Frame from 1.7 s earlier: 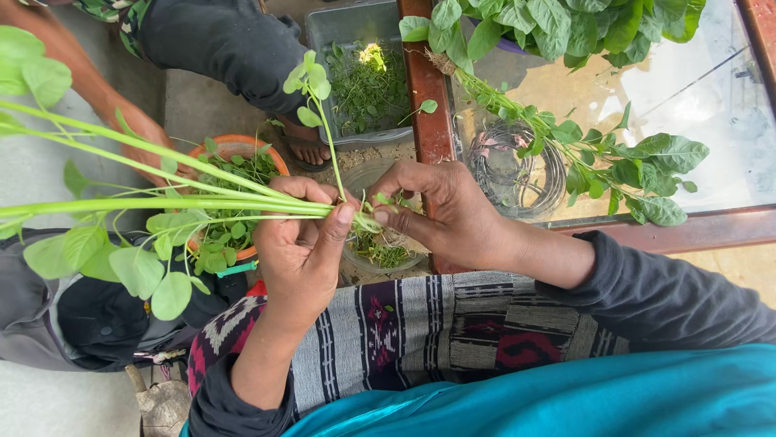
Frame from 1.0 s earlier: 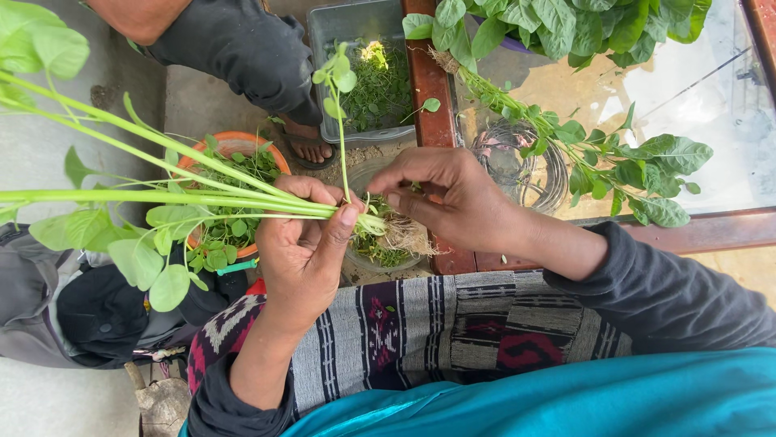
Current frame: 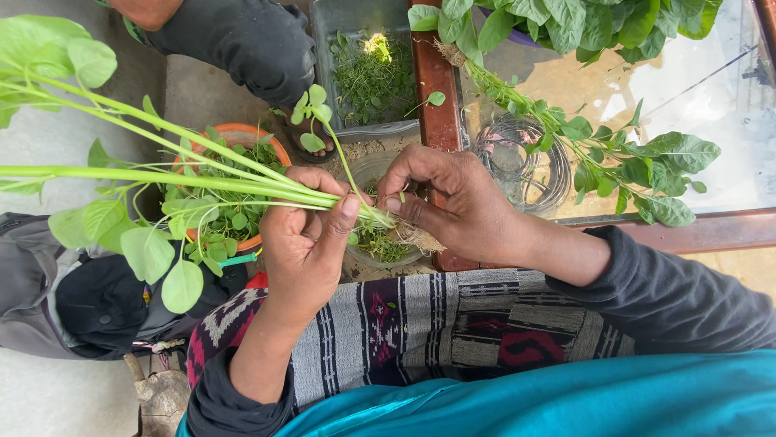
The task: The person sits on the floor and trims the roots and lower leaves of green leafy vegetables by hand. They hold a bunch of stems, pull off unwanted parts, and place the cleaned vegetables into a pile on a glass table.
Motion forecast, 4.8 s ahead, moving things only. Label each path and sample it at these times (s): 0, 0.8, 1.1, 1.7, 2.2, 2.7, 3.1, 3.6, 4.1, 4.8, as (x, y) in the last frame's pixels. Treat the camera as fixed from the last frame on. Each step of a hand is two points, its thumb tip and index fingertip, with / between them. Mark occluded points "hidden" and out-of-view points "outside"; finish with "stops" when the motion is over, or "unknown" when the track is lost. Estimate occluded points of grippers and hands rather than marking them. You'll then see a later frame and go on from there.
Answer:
bunch of long-stemmed leafy greens with roots: (182, 170) (188, 159) (167, 174) (183, 182) (194, 158) (202, 144) (188, 175) (203, 150) (200, 163) (210, 174)
left hand: (355, 204)/(340, 195) (366, 210)/(353, 203) (338, 189)/(322, 189) (350, 199)/(345, 187) (350, 204)/(343, 192) (359, 214)/(350, 207) (354, 211)/(340, 200) (348, 211)/(342, 198) (360, 211)/(345, 203) (337, 222)/(335, 203)
right hand: (388, 207)/(392, 200) (406, 164)/(409, 160) (381, 224)/(373, 198) (399, 206)/(394, 194) (395, 217)/(396, 211) (400, 208)/(402, 202) (393, 232)/(389, 217) (390, 225)/(401, 219) (408, 235)/(394, 213) (416, 197)/(388, 179)

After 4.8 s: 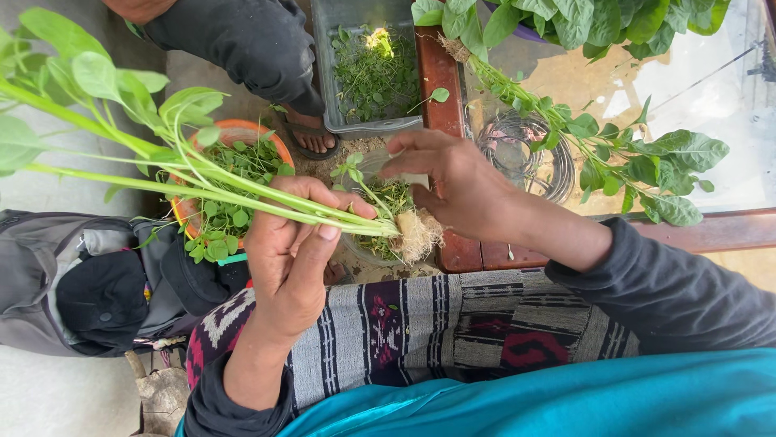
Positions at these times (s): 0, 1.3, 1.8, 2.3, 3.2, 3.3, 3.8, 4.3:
bunch of long-stemmed leafy greens with roots: (200, 170) (245, 144) (225, 145) (237, 145) (179, 153) (183, 169) (203, 166) (284, 146)
left hand: (334, 219)/(331, 200) (351, 237)/(370, 186) (335, 227)/(351, 183) (347, 230)/(361, 193) (345, 215)/(361, 222) (329, 218)/(344, 227) (345, 216)/(348, 174) (351, 200)/(359, 184)
right hand: (415, 192)/(386, 174) (399, 211)/(387, 199) (422, 172)/(408, 156) (382, 239)/(375, 234) (408, 215)/(396, 190) (431, 154)/(415, 155) (388, 205)/(362, 175) (413, 174)/(396, 160)

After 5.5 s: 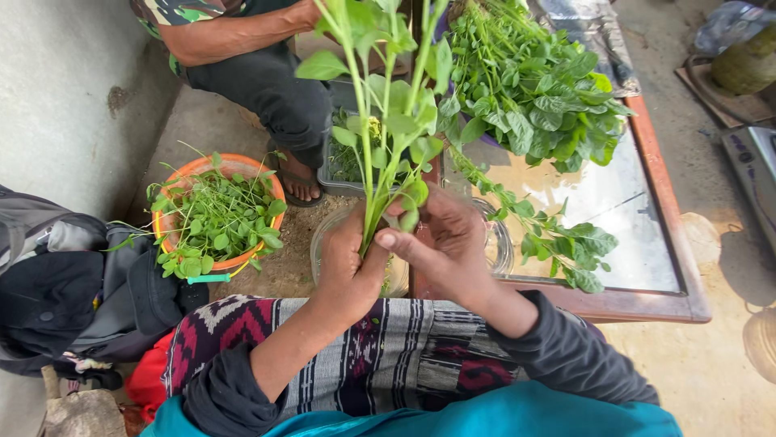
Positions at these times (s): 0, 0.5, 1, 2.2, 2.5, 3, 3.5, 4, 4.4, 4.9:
bunch of long-stemmed leafy greens with roots: (382, 140) (446, 160) (350, 230) (326, 240) (355, 232) (348, 227) (339, 232) (259, 227) (214, 211) (81, 272)
small leafy sprigs: hidden hidden (513, 333) (505, 272) (517, 332) (491, 413) (456, 356) (420, 299) (383, 275) (356, 267)
left hand: (384, 228)/(394, 203) (400, 298)/(418, 266) (378, 340)/(385, 318) (386, 355)/(371, 300) (376, 357)/(364, 312) (361, 353)/(366, 323) (353, 347)/(352, 314) (290, 312)/(292, 288) (258, 279)/(253, 264) (201, 322)/(184, 309)
right hand: (394, 233)/(394, 214) (427, 280)/(431, 269) (452, 360)/(451, 352) (392, 373)/(405, 372) (392, 382)/(392, 378) (379, 410)/(367, 392) (386, 368)/(386, 366) (341, 334)/(316, 321) (302, 334)/(274, 313) (292, 321)/(266, 307)

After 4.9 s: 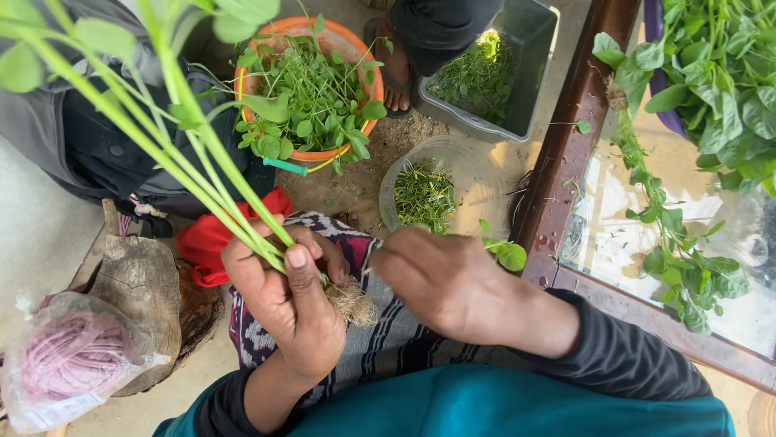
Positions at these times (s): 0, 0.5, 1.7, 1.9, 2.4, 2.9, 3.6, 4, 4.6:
bunch of long-stemmed leafy greens with roots: (188, 146) (179, 147) (592, 77) (581, 78) (541, 61) (584, 81) (598, 91) (600, 49) (646, 107)
left hand: (305, 248)/(287, 226) (295, 257)/(283, 224) (566, 203)/(573, 174) (551, 201)/(553, 169) (525, 199)/(522, 166) (539, 222)/(552, 183) (551, 233)/(551, 195) (558, 245)/(568, 211) (569, 246)/(568, 231)
right hand: (399, 280)/(381, 257) (283, 39)/(246, 10) (546, 221)/(548, 214) (533, 228)/(534, 226) (565, 205)/(562, 205) (665, 195)/(713, 171) (607, 218)/(635, 206) (656, 217)/(659, 183) (645, 212)/(654, 211)

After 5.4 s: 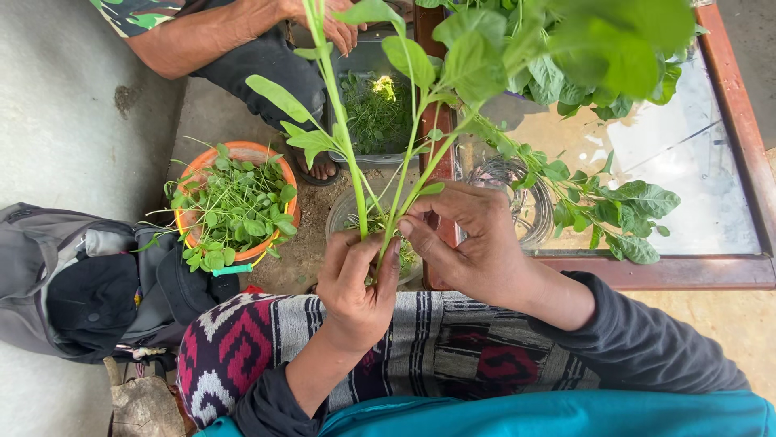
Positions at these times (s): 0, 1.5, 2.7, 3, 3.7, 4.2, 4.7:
bunch of long-stemmed leafy greens with roots: (388, 152) (366, 144) (256, 144) (218, 120) (197, 150) (216, 148) (273, 147)
left hand: (396, 244)/(384, 233) (388, 256)/(372, 243) (318, 199)/(321, 197) (294, 162)/(297, 155) (328, 187)/(259, 139) (327, 186)/(286, 167) (330, 188)/(309, 161)
right hand: (405, 224)/(405, 214) (404, 229)/(406, 203) (390, 210)/(377, 192) (348, 238)/(356, 236) (394, 224)/(384, 198) (409, 215)/(388, 199) (400, 244)/(380, 227)

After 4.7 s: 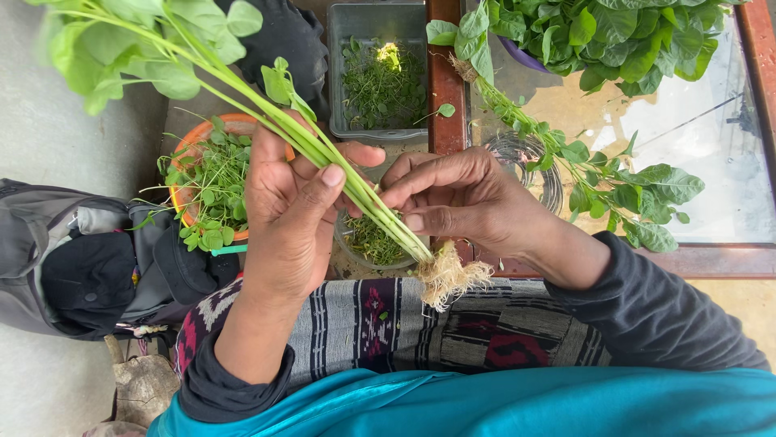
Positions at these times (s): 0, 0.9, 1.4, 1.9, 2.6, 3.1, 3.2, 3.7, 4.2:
bunch of long-stemmed leafy greens with roots: (273, 115) (294, 116) (295, 112) (279, 109) (271, 109) (232, 109) (223, 110) (193, 113) (175, 128)
left hand: (337, 164)/(313, 133) (360, 188)/(339, 132) (365, 188)/(343, 134) (352, 179)/(326, 126) (341, 166)/(309, 116) (318, 153)/(266, 110) (316, 149)/(261, 113) (284, 134)/(227, 113) (258, 148)/(194, 114)
right hand: (411, 225)/(390, 207) (423, 186)/(416, 175) (416, 191)/(410, 193) (403, 226)/(391, 219) (420, 218)/(412, 211) (419, 200)/(419, 194) (406, 218)/(406, 207) (405, 202)/(405, 197) (398, 206)/(390, 195)

